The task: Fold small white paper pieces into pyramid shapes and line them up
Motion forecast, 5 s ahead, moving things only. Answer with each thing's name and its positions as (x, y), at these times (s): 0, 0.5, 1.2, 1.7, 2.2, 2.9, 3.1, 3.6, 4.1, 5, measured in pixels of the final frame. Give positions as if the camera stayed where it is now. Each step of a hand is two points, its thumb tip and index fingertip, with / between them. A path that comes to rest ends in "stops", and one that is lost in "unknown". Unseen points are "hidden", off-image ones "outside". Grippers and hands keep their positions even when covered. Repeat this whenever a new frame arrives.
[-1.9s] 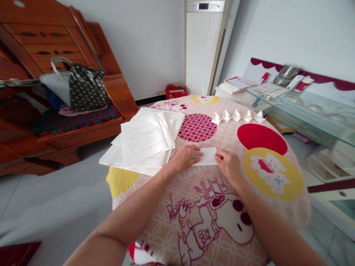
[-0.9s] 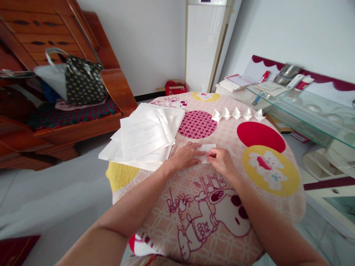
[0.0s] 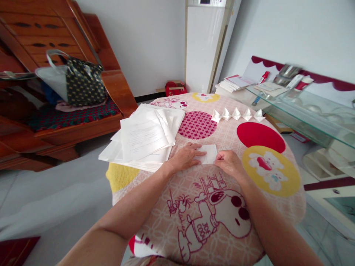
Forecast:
small folded white paper: (205, 154) (204, 153) (202, 155) (202, 155) (205, 154) (206, 152) (205, 151) (204, 147) (204, 149) (204, 157)
left hand: (200, 162)/(206, 154) (199, 162)/(206, 154) (193, 162)/(203, 153) (185, 157)/(201, 152) (198, 162)/(202, 161) (202, 154)/(204, 155) (199, 151)/(201, 152) (202, 147)/(200, 140) (200, 141)/(192, 148) (195, 150)/(196, 143)
right hand: (217, 162)/(217, 164) (211, 157)/(206, 160) (207, 161)/(204, 162) (207, 161)/(204, 161) (213, 157)/(209, 156) (211, 154)/(205, 158) (213, 153)/(208, 157) (219, 150)/(214, 153) (221, 152)/(217, 154) (214, 157)/(211, 146)

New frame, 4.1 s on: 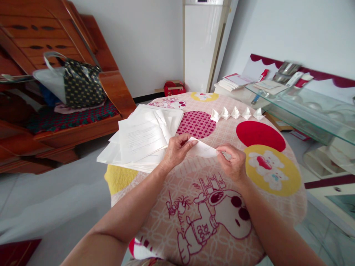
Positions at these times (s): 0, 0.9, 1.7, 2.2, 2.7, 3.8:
small folded white paper: (202, 149) (204, 157) (203, 157) (206, 158) (202, 159) (199, 159)
left hand: (198, 141)/(191, 148) (194, 150)/(195, 143) (207, 175)/(207, 165) (203, 162)/(200, 167) (199, 158)/(197, 158) (192, 156)/(193, 152)
right hand: (219, 152)/(216, 154) (213, 157)/(210, 146) (211, 163)/(209, 162) (214, 166)/(213, 168) (212, 163)/(213, 169) (210, 159)/(211, 163)

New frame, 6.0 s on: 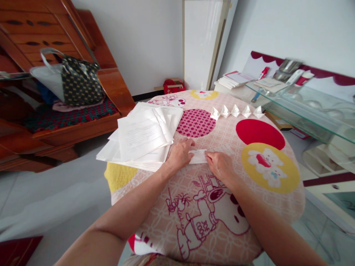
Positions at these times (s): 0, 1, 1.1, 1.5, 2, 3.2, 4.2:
small folded white paper: (198, 157) (200, 157) (199, 157) (198, 156) (201, 157) (203, 144) (202, 151)
left hand: (190, 153)/(194, 146) (196, 164)/(198, 154) (196, 164)/(198, 154) (197, 164)/(198, 154) (196, 164)/(198, 154) (204, 154)/(201, 155) (201, 146)/(194, 151)
right hand: (208, 157)/(206, 159) (208, 157)/(205, 159) (208, 156)/(206, 160) (203, 163)/(202, 163) (215, 161)/(215, 163) (209, 149)/(213, 154) (210, 150)/(210, 156)

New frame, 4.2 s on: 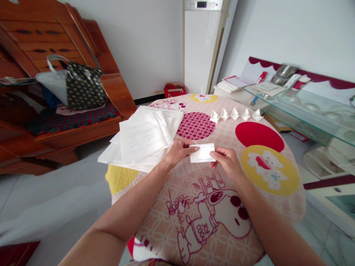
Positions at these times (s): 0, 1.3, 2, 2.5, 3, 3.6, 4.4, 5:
small folded white paper: (202, 153) (203, 154) (208, 147) (209, 153) (209, 163) stops
left hand: (201, 149)/(195, 153) (199, 149)/(195, 151) (201, 154)/(205, 152) (202, 161)/(203, 166) (197, 170)/(206, 173) (200, 171)/(205, 176) (202, 162)/(200, 162) (201, 161)/(201, 161)
right hand: (209, 152)/(210, 159) (215, 148)/(213, 157) (216, 150)/(216, 152) (216, 153)/(217, 142) (219, 165)/(211, 160) (213, 161)/(209, 164) (213, 172)/(211, 175) (213, 177)/(214, 182)

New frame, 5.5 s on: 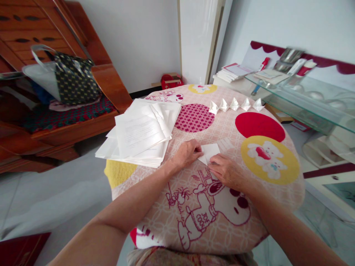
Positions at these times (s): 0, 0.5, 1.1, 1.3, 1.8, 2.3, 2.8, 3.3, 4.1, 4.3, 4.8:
left hand: (200, 153)/(199, 154) (200, 153)/(199, 154) (200, 153)/(199, 154) (200, 153)/(199, 154) (200, 153)/(200, 154) (200, 154)/(199, 153) (199, 152)/(198, 152) (199, 152)/(198, 153) (191, 153)/(197, 141) (190, 149)/(199, 143) (198, 155)/(203, 155)

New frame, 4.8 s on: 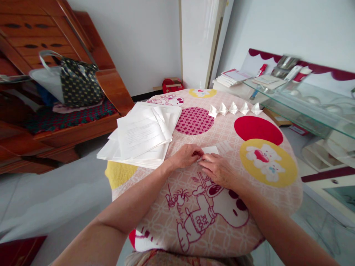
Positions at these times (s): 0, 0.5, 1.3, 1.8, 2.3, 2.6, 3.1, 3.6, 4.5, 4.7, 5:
left hand: (197, 157)/(203, 157) (198, 158)/(203, 157) (199, 161)/(204, 164) (201, 170)/(204, 173) unknown
right hand: (203, 168)/(200, 169) (211, 167)/(211, 171) (219, 162)/(212, 166) (215, 157)/(214, 162) (208, 155)/(208, 159) (207, 154)/(207, 159) (208, 154)/(208, 159) (208, 154)/(208, 158) (217, 146)/(214, 147) (212, 156)/(211, 158) (211, 159)/(209, 161)

